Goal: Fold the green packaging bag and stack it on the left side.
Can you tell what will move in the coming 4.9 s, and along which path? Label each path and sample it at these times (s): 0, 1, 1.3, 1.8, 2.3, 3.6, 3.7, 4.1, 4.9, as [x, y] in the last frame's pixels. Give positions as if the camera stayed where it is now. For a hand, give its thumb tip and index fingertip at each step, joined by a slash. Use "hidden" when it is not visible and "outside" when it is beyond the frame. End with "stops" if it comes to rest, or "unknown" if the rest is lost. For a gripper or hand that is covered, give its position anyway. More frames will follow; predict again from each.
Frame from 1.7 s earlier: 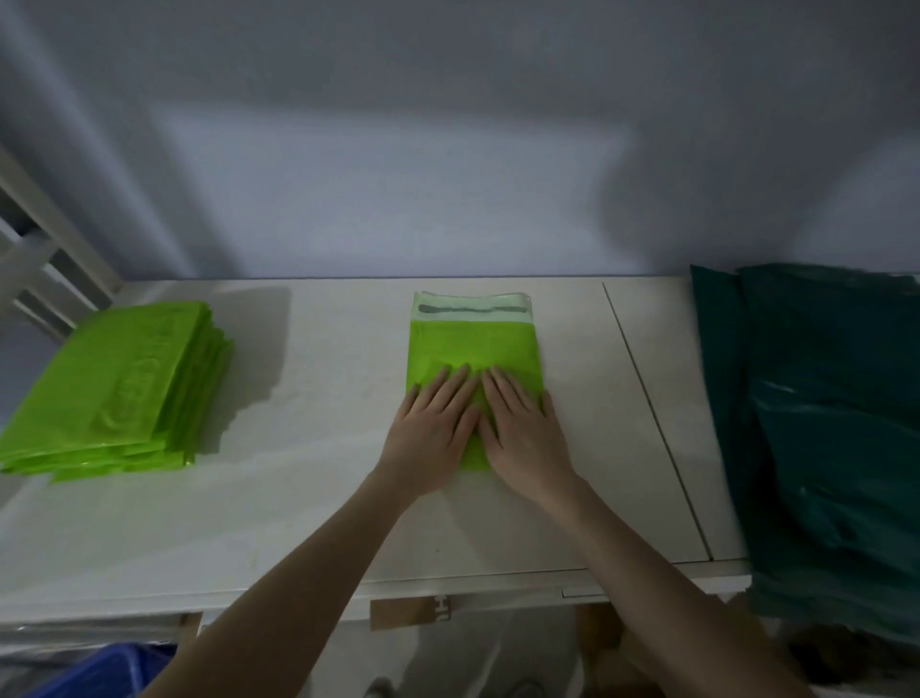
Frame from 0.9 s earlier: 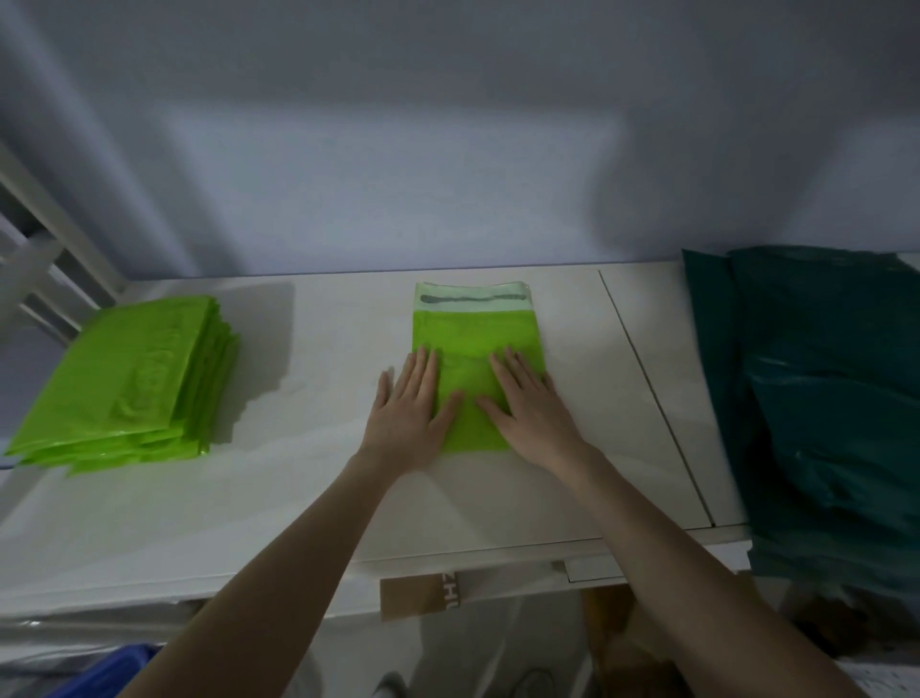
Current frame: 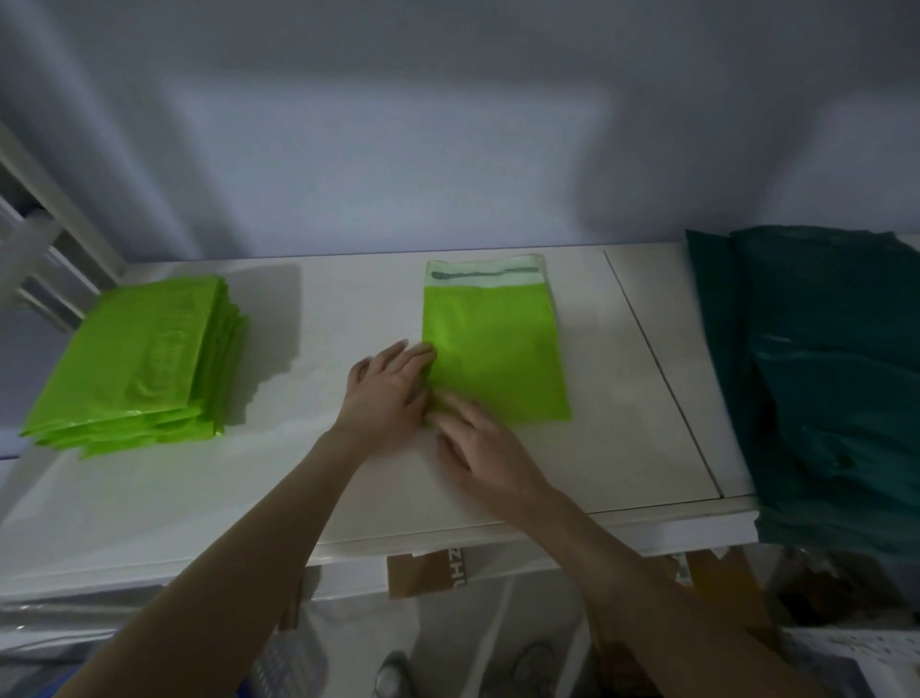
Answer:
left hand: [429, 386]/[435, 349] [494, 382]/[477, 347] [495, 379]/[472, 327] [472, 300]/[465, 267] [467, 304]/[460, 272] [475, 328]/[448, 286] [477, 328]/[445, 287] [434, 313]/[406, 288] [428, 340]/[427, 333]
right hand: [439, 436]/[428, 420] [492, 357]/[495, 333] [492, 356]/[498, 332] [504, 295]/[504, 279] [490, 297]/[496, 268] [492, 322]/[511, 286] [490, 323]/[509, 287] [530, 322]/[548, 289] [548, 338]/[539, 330]

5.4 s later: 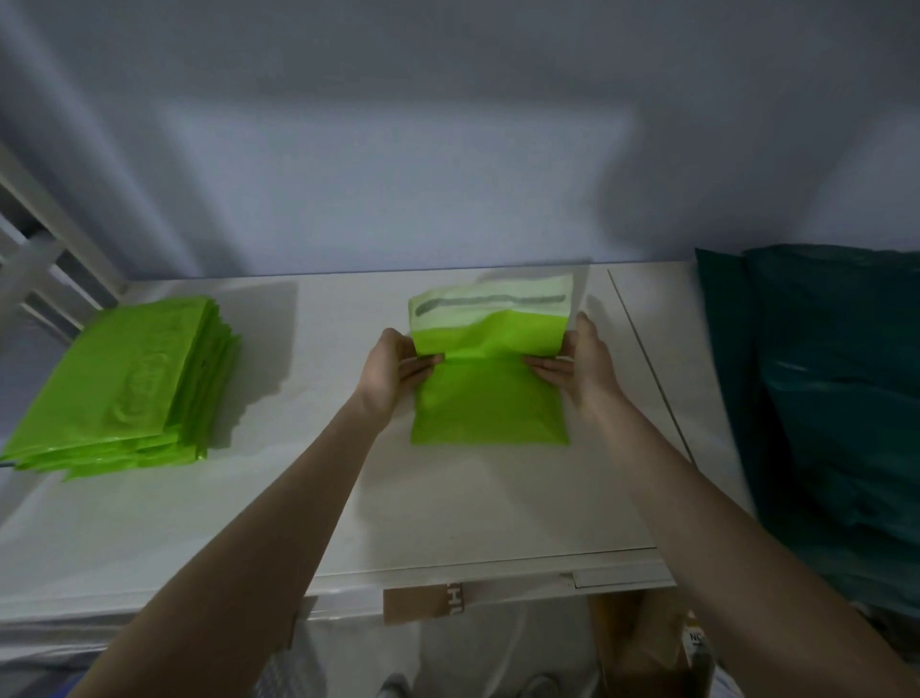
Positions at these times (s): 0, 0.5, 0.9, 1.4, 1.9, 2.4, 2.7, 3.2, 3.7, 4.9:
lime green packaging bag: [489, 363] [485, 387] [497, 395] [499, 395] [502, 397] [499, 400] [497, 399] [511, 379] stops
left hand: [405, 343]/[430, 345] [437, 355]/[422, 341] [443, 371]/[448, 359] [446, 377]/[449, 364] [444, 383]/[447, 369] [442, 400]/[443, 375] [460, 425]/[465, 380] [501, 423]/[487, 364] [441, 425]/[440, 398] [460, 424]/[466, 383]
right hand: [575, 317]/[542, 336] [545, 367]/[546, 333] [541, 387]/[577, 372] [546, 393]/[586, 366] [548, 416]/[583, 380] [547, 427]/[563, 391] [516, 429]/[520, 405] [505, 425]/[518, 382] [449, 425]/[462, 404] [500, 437]/[511, 414]

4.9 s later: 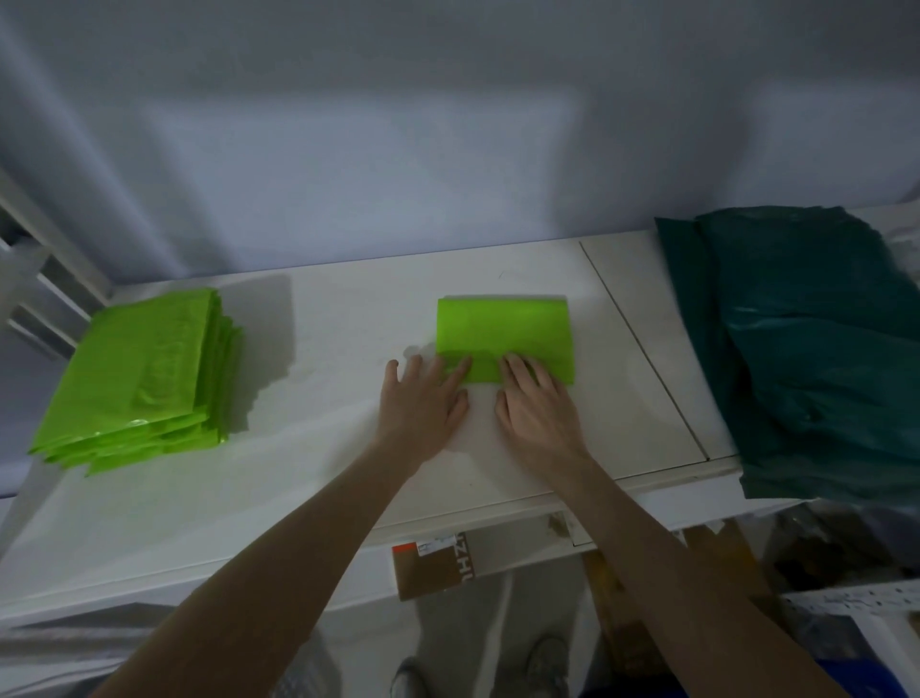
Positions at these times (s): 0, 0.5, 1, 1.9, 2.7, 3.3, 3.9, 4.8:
lime green packaging bag: [505, 340] [502, 339] [498, 345] [509, 354] [372, 309] [134, 347] [152, 368] [162, 355]
left hand: [466, 385]/[466, 350] [460, 394]/[450, 378] [495, 396]/[480, 394] [478, 315]/[470, 344] [320, 269]/[320, 299] [53, 311]/[44, 292] [120, 335]/[127, 302] [111, 269]/[112, 224]
right hand: [503, 394]/[509, 375] [540, 395]/[547, 376] [545, 383]/[554, 339] [547, 323]/[575, 322] [417, 268]/[422, 294] [123, 322]/[167, 271] [141, 348]/[151, 304] [172, 297]/[181, 236]

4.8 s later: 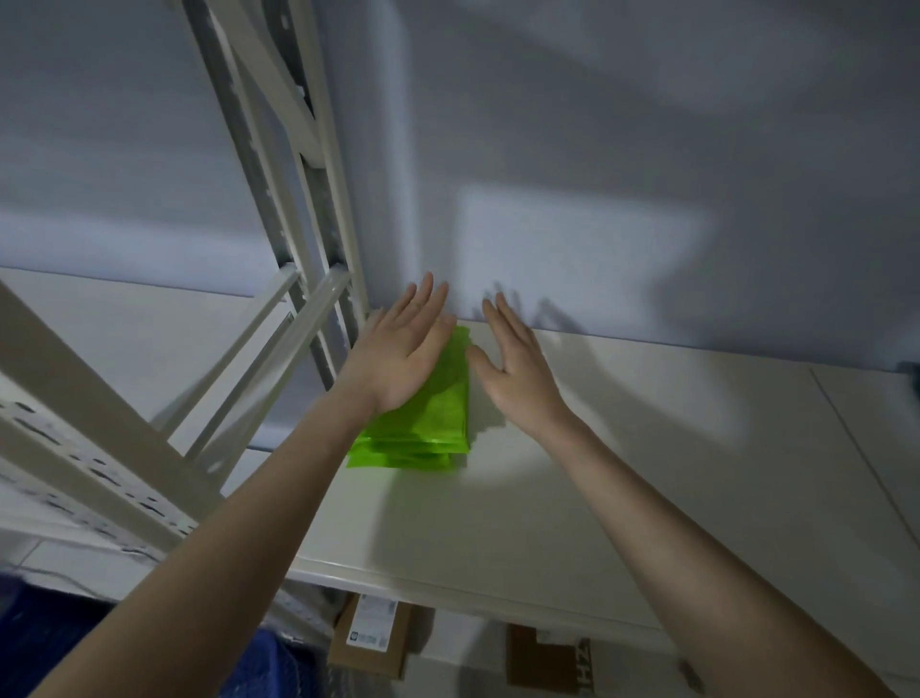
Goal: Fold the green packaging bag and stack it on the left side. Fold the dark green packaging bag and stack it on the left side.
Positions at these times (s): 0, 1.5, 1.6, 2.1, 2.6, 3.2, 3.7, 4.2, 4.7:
dark green packaging bag: hidden outside outside outside outside [813, 381] [870, 338] [895, 334] outside
left hand: [451, 317]/[448, 280] outside outside outside outside [747, 297]/[703, 295] [675, 252]/[674, 244] [719, 209]/[701, 227] [752, 183]/[730, 202]
right hand: [468, 344]/[483, 296] outside outside outside outside outside/[910, 397] outside outside outside

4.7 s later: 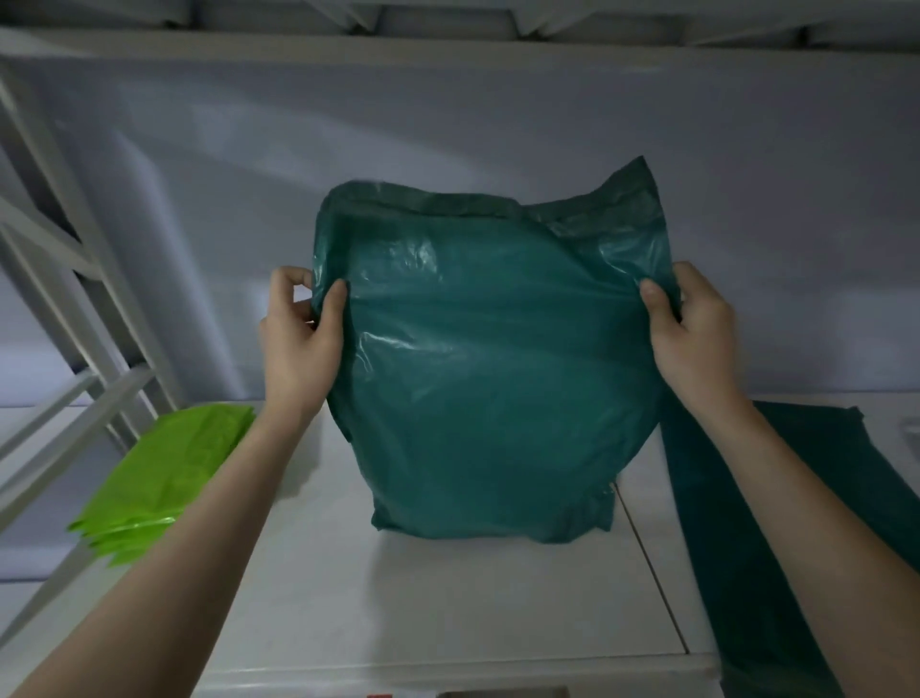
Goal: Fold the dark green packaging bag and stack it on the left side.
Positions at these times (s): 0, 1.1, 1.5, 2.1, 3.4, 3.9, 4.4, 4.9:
dark green packaging bag: [492, 360] [489, 462] [490, 468] [490, 476] [488, 495] [487, 499] [484, 488] [474, 488]
left hand: [340, 275]/[324, 290] [474, 475]/[469, 451] [468, 480]/[455, 443] [387, 518]/[383, 536] [357, 530]/[347, 529] [451, 601]/[445, 564] [430, 593]/[439, 575] [447, 581]/[439, 573]
right hand: [645, 279]/[642, 298] [496, 477]/[497, 451] [501, 486]/[512, 453] [617, 526]/[619, 559] [624, 520]/[624, 523] [519, 626]/[501, 583] [554, 576]/[520, 568] [541, 574]/[520, 550]

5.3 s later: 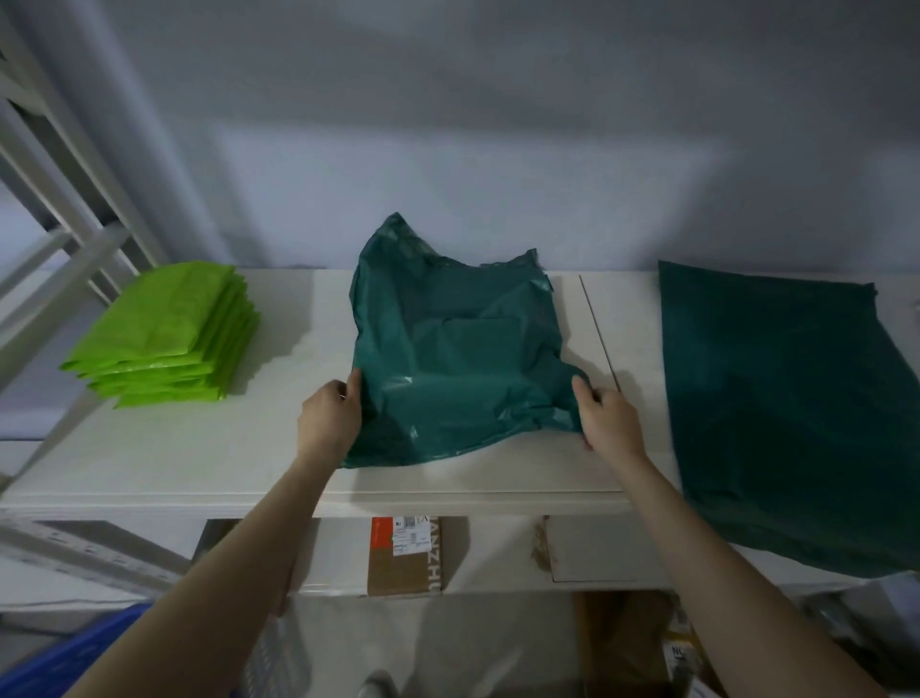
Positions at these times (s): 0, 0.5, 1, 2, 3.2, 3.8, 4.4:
dark green packaging bag: [457, 353] [458, 361] [457, 361] [465, 371] [471, 381] [460, 366] [466, 330]
left hand: [354, 370]/[352, 403] [346, 385]/[340, 391] [530, 312]/[507, 307] [427, 341]/[422, 324] [361, 284]/[353, 262] [364, 257]/[368, 257] [348, 281]/[360, 267]
right hand: [574, 376]/[573, 411] [576, 423]/[572, 426] [584, 372]/[579, 408] [503, 368]/[509, 334] [579, 304]/[583, 277] [537, 308]/[542, 308] [583, 302]/[570, 292]

